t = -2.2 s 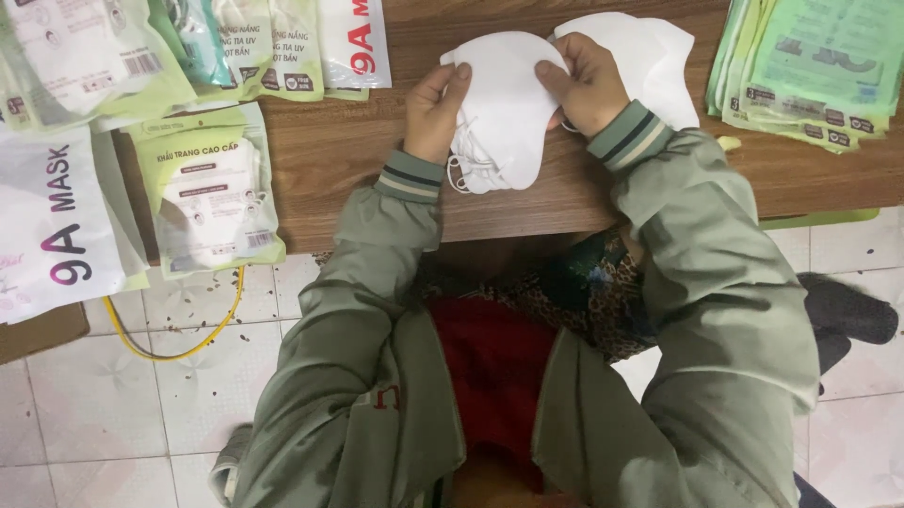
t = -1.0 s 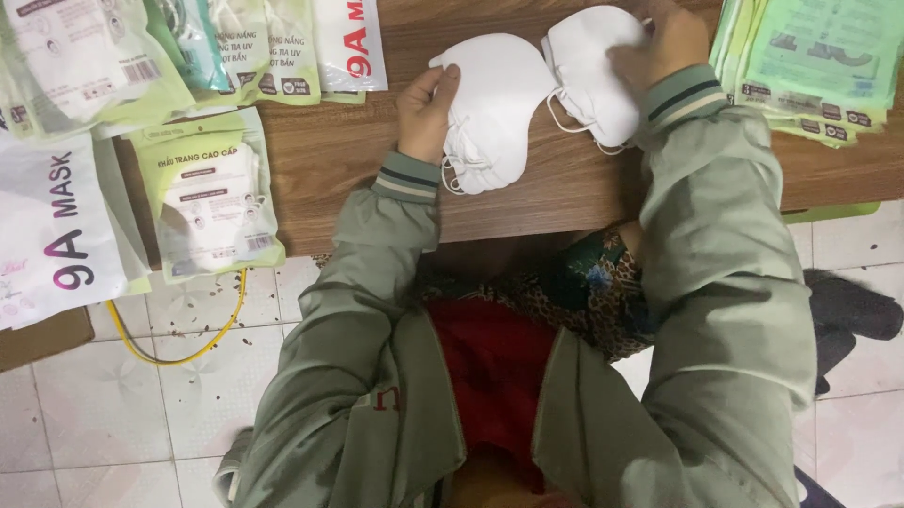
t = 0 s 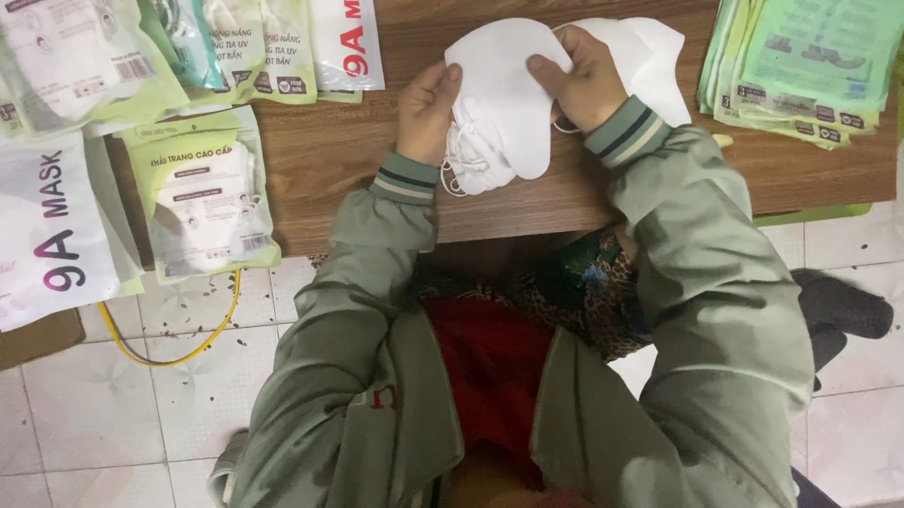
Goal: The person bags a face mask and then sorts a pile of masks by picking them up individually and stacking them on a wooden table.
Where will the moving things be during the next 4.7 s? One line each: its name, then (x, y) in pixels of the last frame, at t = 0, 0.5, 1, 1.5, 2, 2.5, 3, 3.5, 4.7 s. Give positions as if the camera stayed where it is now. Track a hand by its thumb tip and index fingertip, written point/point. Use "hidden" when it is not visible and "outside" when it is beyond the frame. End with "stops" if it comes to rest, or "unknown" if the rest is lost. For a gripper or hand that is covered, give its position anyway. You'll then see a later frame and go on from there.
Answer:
white face mask: hidden hidden hidden (592, 75) (591, 72) (590, 71) (595, 46) (503, 87) hidden
left hand: (457, 71)/(467, 56) (456, 69)/(469, 56) (468, 76)/(434, 23) (447, 75)/(453, 51) (477, 86)/(483, 73) (476, 85)/(483, 72) (470, 83)/(475, 64) (456, 66)/(474, 68) (455, 65)/(469, 60)
right hand: (529, 57)/(535, 53) (520, 64)/(538, 52) (527, 59)/(527, 23) (599, 35)/(611, 8) (604, 71)/(635, 36) (604, 72)/(627, 22) (629, 4)/outside (532, 67)/(538, 62) (601, 73)/(642, 0)

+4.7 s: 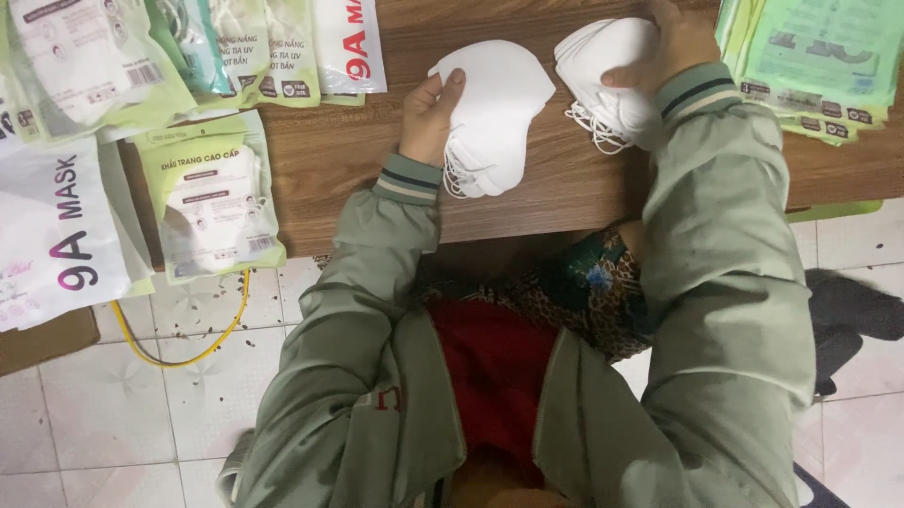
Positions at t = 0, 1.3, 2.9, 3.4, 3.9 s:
white face mask: (613, 71) (588, 75) hidden hidden hidden
white face mask: hidden hidden (626, 80) (629, 73) (571, 81)
left hand: (459, 73)/(473, 68) (463, 74)/(477, 74) (466, 78)/(481, 72) (468, 80)/(479, 70) (473, 88)/(481, 71)
right hand: (606, 78)/(646, 5) (620, 11)/outside (631, 76)/(653, 14) (676, 27)/(684, 23) (584, 38)/(587, 30)

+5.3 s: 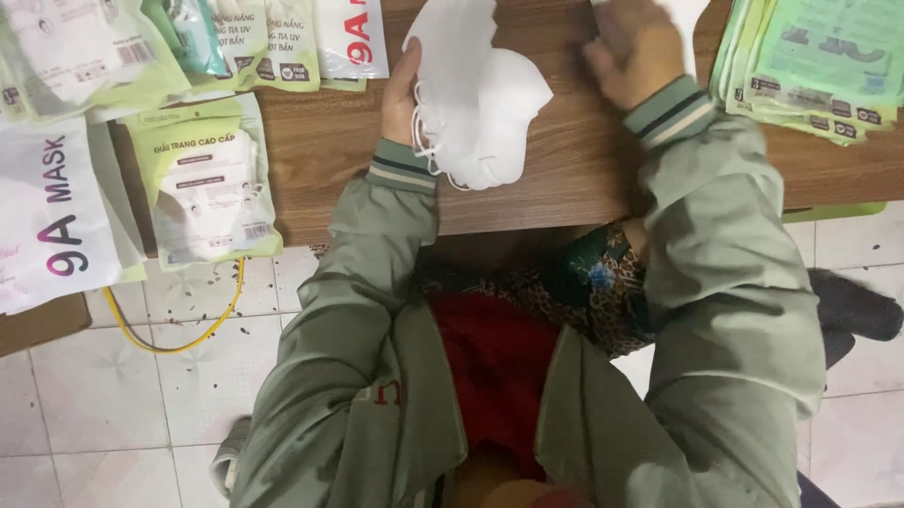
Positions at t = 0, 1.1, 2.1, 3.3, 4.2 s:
stack of white face masks: (477, 99) (490, 94) (491, 107) (500, 104) (501, 106)
pile of white face masks: (661, 21) (641, 49) (616, 68) stops
white face mask: hidden (649, 39) (576, 60) hidden hidden
left hand: (418, 43)/(453, 18) (447, 53)/(461, 44) (462, 60)/(476, 61) stops
right hand: (587, 50)/(597, 8) (681, 30)/(709, 11) (600, 5)/(609, 1) (635, 18)/outside (627, 38)/outside

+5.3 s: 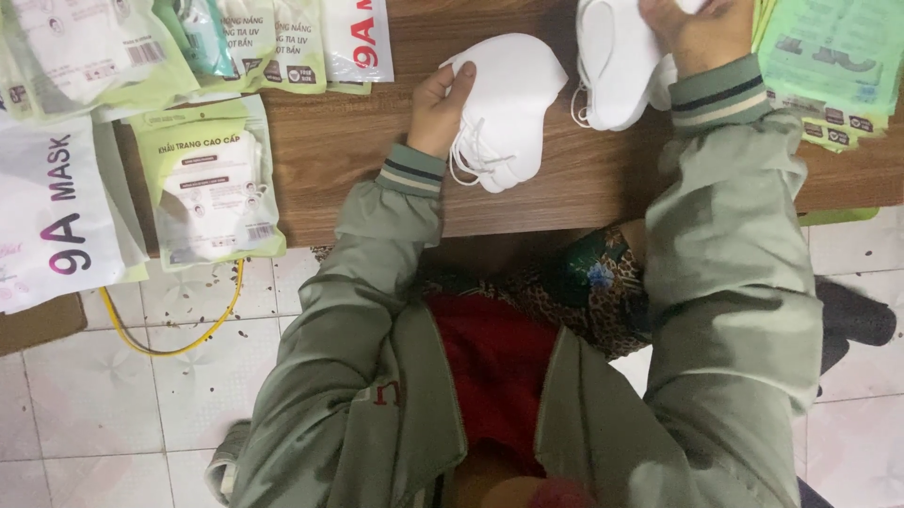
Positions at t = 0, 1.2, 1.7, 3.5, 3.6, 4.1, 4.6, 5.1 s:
stack of white face masks: (503, 109) (500, 109) (492, 97) (496, 118) (500, 114) (502, 112) (489, 121) (502, 109)
white face mask: (624, 49) hidden hidden (531, 90) (519, 95) (502, 106) stops
left hand: (471, 65)/(485, 63) (474, 72)/(479, 58) (445, 61)/(456, 43) (463, 65)/(481, 54) (462, 66)/(482, 54) (470, 72)/(484, 75) (462, 68)/(476, 64) (469, 71)/(478, 67)
right hand: outside (615, 18)/outside (611, 46)/(666, 2) (548, 36)/(545, 3) (532, 48)/(532, 33) (525, 52)/(516, 32) unknown

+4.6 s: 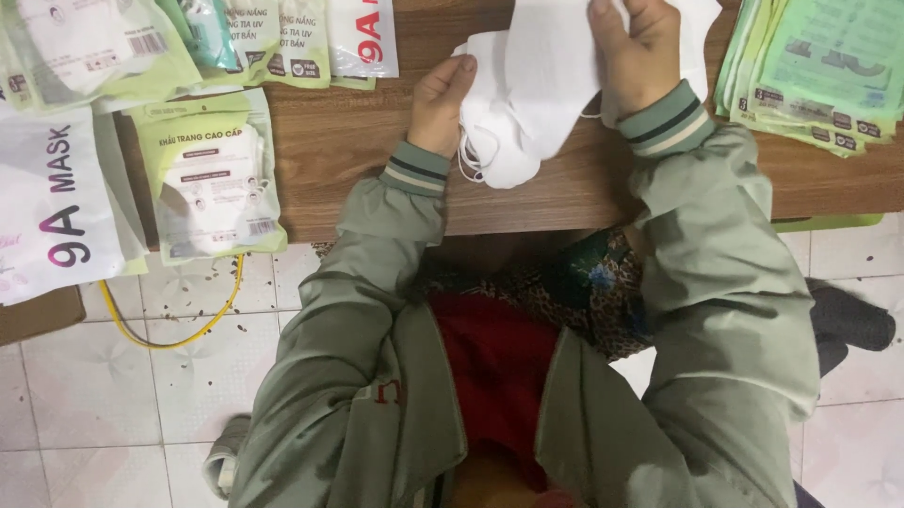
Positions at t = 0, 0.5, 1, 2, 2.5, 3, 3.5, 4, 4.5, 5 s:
stack of white face masks: (496, 117) (510, 105) (488, 91) (463, 96) (488, 103) (488, 102) (493, 102) stops
pile of white face masks: (692, 40) (692, 40) (692, 40) (583, 66) (628, 55) (643, 48) stops
white face mask: (511, 101) (512, 99) (483, 77) hidden hidden hidden hidden hidden hidden hidden
white face mask: hidden hidden hidden hidden (630, 50) (587, 57) (496, 95) hidden hidden hidden
left hand: (470, 63)/(484, 58) (477, 65)/(486, 62) (439, 47)/(452, 37) (444, 56)/(445, 30) (468, 66)/(470, 47) (463, 56)/(472, 45) (468, 55)/(476, 62) stops

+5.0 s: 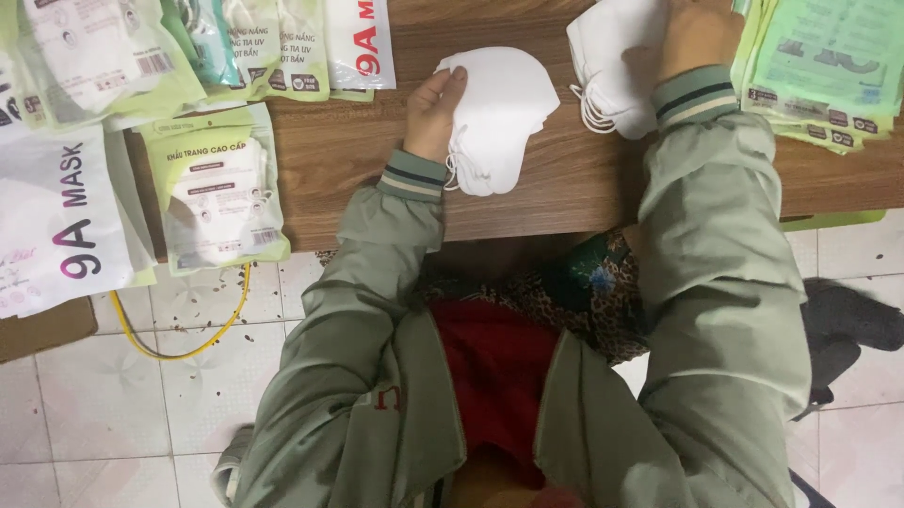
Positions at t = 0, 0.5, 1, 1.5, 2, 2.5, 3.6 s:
white face mask: (621, 59) (622, 57) (567, 70) (501, 106) (498, 108) (496, 111) hidden
right hand: (630, 50)/(681, 24) (672, 11)/(684, 25) (596, 4)/outside (526, 61)/(538, 68) (521, 68)/(526, 73) (515, 74)/(522, 78) (621, 49)/(664, 9)

